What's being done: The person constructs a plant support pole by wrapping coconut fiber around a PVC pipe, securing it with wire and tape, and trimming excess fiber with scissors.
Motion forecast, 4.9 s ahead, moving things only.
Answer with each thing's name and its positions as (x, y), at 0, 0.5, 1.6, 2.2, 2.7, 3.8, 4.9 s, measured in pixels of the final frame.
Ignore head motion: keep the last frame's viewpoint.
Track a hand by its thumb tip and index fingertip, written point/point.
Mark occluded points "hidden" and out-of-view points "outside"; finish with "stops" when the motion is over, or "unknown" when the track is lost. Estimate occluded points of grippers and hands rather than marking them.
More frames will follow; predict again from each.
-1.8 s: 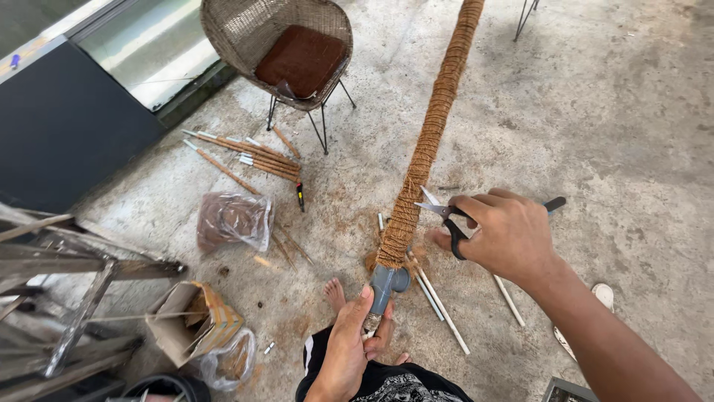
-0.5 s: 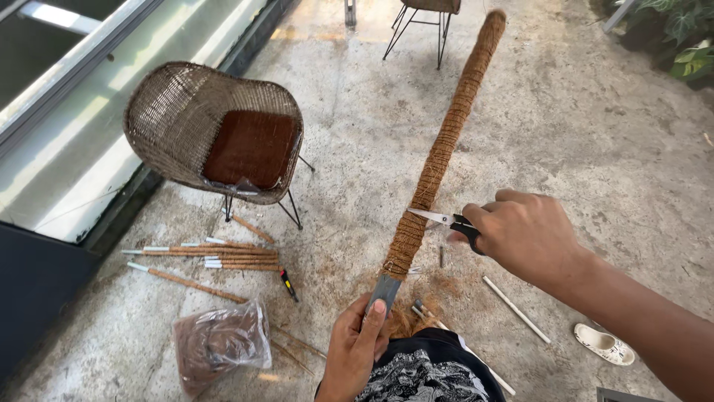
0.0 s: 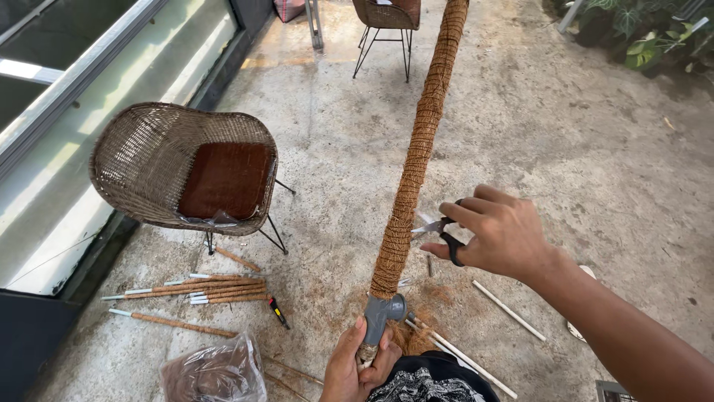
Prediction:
coconut fiber wrapped pole with gray PVC fitting: (418, 162) (430, 159) (437, 162) (425, 146) (425, 158) (412, 160) (407, 153)
black-handled scissors: (442, 230) (451, 225) (469, 200) (471, 190) (448, 216) (446, 224) (429, 202)
left hand: (355, 315)/(384, 345) (368, 308)/(395, 338) (379, 294)/(403, 324) (382, 285)/(411, 314) (434, 274)/(401, 255) (416, 282)/(420, 287) (411, 258)/(403, 265)
right hand: (428, 252)/(445, 212) (445, 252)/(459, 212) (461, 220)/(476, 187) (453, 207)/(436, 199) (414, 236)/(421, 219) (452, 232)/(453, 208) (435, 212)/(433, 184)

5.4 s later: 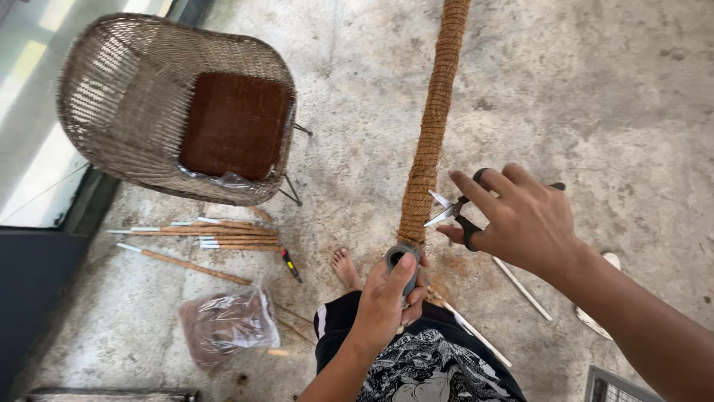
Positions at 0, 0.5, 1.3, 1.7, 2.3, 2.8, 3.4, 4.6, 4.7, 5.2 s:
coconut fiber wrapped pole with gray PVC fitting: (432, 132) (412, 50) outside (493, 35) (422, 136) (358, 156) (312, 136) (282, 120) (286, 123) (295, 130)
black-handled scissors: (457, 212) (427, 144) (432, 94) (414, 104) (358, 153) (325, 176) (302, 176) (253, 148) stops
left hand: (406, 257)/(424, 268) (370, 177)/(383, 198) (365, 44)/(375, 86) (386, 35)/(370, 71) (355, 104)/(336, 125) (320, 124)/(300, 141) (292, 106)/(264, 122) (270, 92)/(240, 107) (272, 95)/(244, 108) (277, 102)/(254, 119)
right hand: (444, 238)/(454, 184) (408, 172)/(433, 121) (421, 98)/(449, 70) (407, 114)/(426, 105) (351, 160)/(360, 162) (317, 164)/(329, 179) (296, 162)/(306, 176) (248, 135)/(258, 140) stops

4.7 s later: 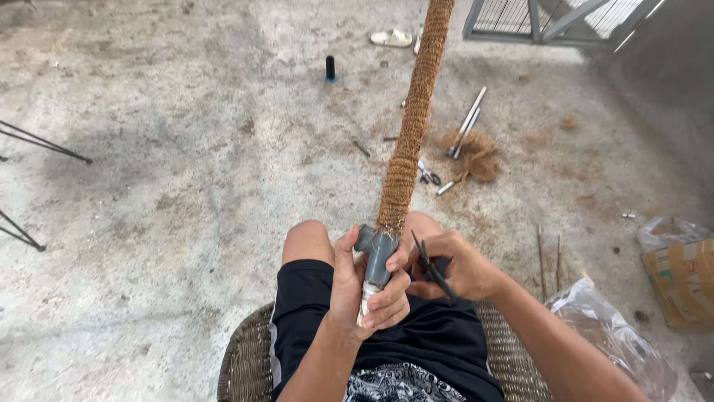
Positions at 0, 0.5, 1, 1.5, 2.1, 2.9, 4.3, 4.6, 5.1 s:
coconut fiber wrapped pole with gray PVC fitting: (412, 136) (405, 149) (414, 152) (396, 157) (408, 163) (392, 160) (399, 142) (402, 148) (404, 157)
black-handled scissors: (431, 268) (427, 260) (431, 276) (418, 272) (422, 243) (457, 211) (425, 209) (424, 211) (427, 219)
left hand: (347, 225)/(386, 268) (352, 228)/(389, 266) (356, 231)/(389, 273) (346, 233)/(382, 274) (346, 238)/(380, 277) (342, 242)/(374, 276) (376, 260)/(391, 277) (384, 259)/(382, 288) (388, 262)/(390, 279)
right hand: (410, 292)/(410, 275) (410, 287)/(407, 269) (430, 313)/(421, 300) (425, 298)/(402, 306) (437, 243)/(404, 254) (422, 222)/(430, 218) (420, 226)/(419, 178) (435, 230)/(421, 185) (428, 240)/(421, 190)

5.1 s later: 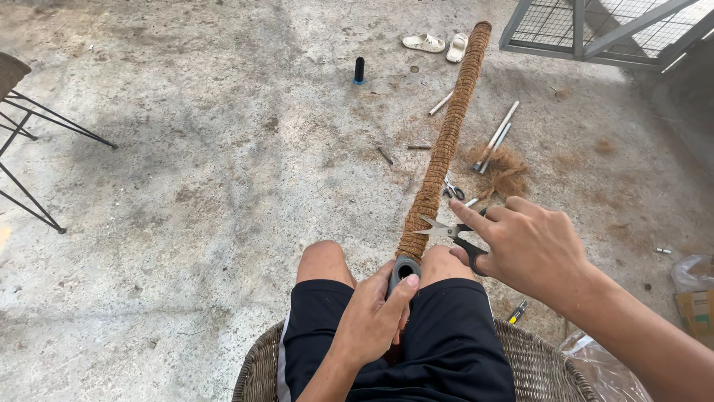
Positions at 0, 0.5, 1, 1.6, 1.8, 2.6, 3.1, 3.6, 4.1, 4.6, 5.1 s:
black-handled scissors: (456, 233) (458, 231) (448, 232) (456, 236) (455, 231) (451, 236) (443, 230) (449, 229) (448, 239) stops
left hand: (414, 275)/(413, 293) (426, 277)/(412, 279) (432, 278)/(409, 265) (433, 281)/(412, 271) (432, 280)/(411, 270) (414, 268)/(396, 260) (413, 268)/(392, 256) (411, 271)/(391, 257) (410, 268)/(390, 258) (413, 271)/(391, 257) (410, 274)/(395, 257)
right hand: (456, 256)/(452, 203) (473, 253)/(454, 204) (471, 246)/(455, 207) (473, 258)/(452, 212) (478, 249)/(460, 211) (464, 261)/(454, 213) (461, 254)/(474, 239) (464, 246)/(471, 227) (471, 258)/(458, 228) (472, 264)/(463, 223) (481, 254)/(471, 222)

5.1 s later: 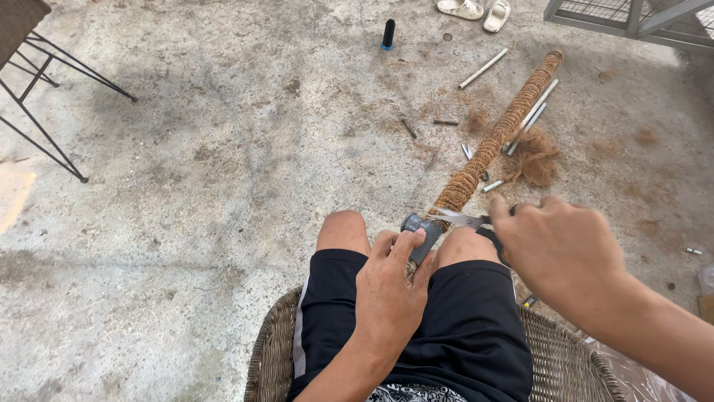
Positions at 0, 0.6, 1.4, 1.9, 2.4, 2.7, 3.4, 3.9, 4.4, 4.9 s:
coconut fiber wrapped pole with gray PVC fitting: (485, 156) (489, 177) (481, 174) (478, 165) (481, 150) (497, 130) (531, 139) (541, 132) (510, 123) (501, 117)
black-handled scissors: (476, 222) (468, 232) (487, 215) (459, 236) (489, 225) (541, 173) (561, 153) (573, 162) (522, 234) (510, 220)
left hand: (435, 255)/(421, 235) (428, 262)/(431, 243) (424, 260)/(416, 240) (431, 251)/(413, 238) (426, 249)/(408, 241) (418, 260)/(408, 250) (431, 221)/(427, 235) (467, 268)/(452, 253) (468, 257)/(455, 245) (459, 248)/(446, 234)
right hand: (514, 240)/(506, 206) (508, 241)/(517, 248) (510, 241)/(522, 222) (474, 251)/(485, 231) (463, 246)/(485, 218) (530, 165)/(508, 153) (500, 168)/(500, 143) (511, 177)/(500, 147) (500, 255)/(515, 208) (537, 239)/(524, 192)

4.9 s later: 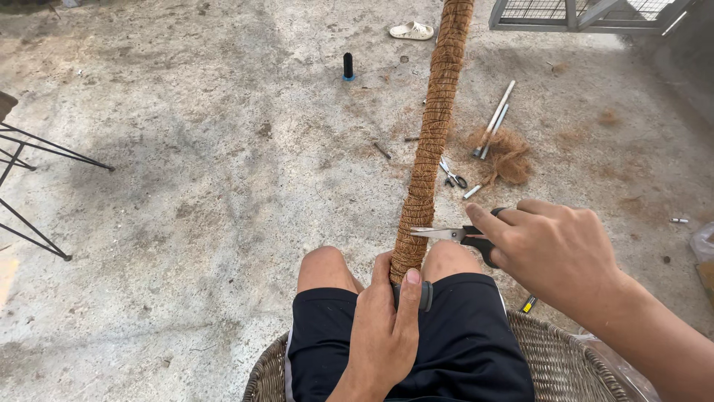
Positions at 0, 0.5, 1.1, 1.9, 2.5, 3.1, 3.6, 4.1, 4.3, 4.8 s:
coconut fiber wrapped pole with gray PVC fitting: (431, 145) (426, 142) (443, 141) (453, 142) (445, 142) (442, 143) (427, 146) (440, 146) stops
black-handled scissors: (463, 234) (480, 221) (472, 215) (472, 218) (478, 223) (461, 225) (477, 208) (467, 218) (464, 215) (468, 227)
left hand: (412, 270)/(405, 257) (415, 270)/(401, 256) (423, 276)/(400, 254) (427, 277)/(393, 253) (419, 283)/(412, 267) (416, 284)/(406, 269) (404, 281)/(418, 269) (405, 284)/(422, 277) (408, 284)/(421, 278) (399, 283)/(423, 284)
right hand: (489, 249)/(470, 207) (468, 244)/(482, 206) (475, 241)/(487, 208) (485, 246)/(519, 226) (471, 253)/(471, 202) (486, 240)/(486, 217) (468, 223)/(482, 189) (468, 235)/(469, 193) (492, 226)/(476, 189) (460, 254)/(463, 208)

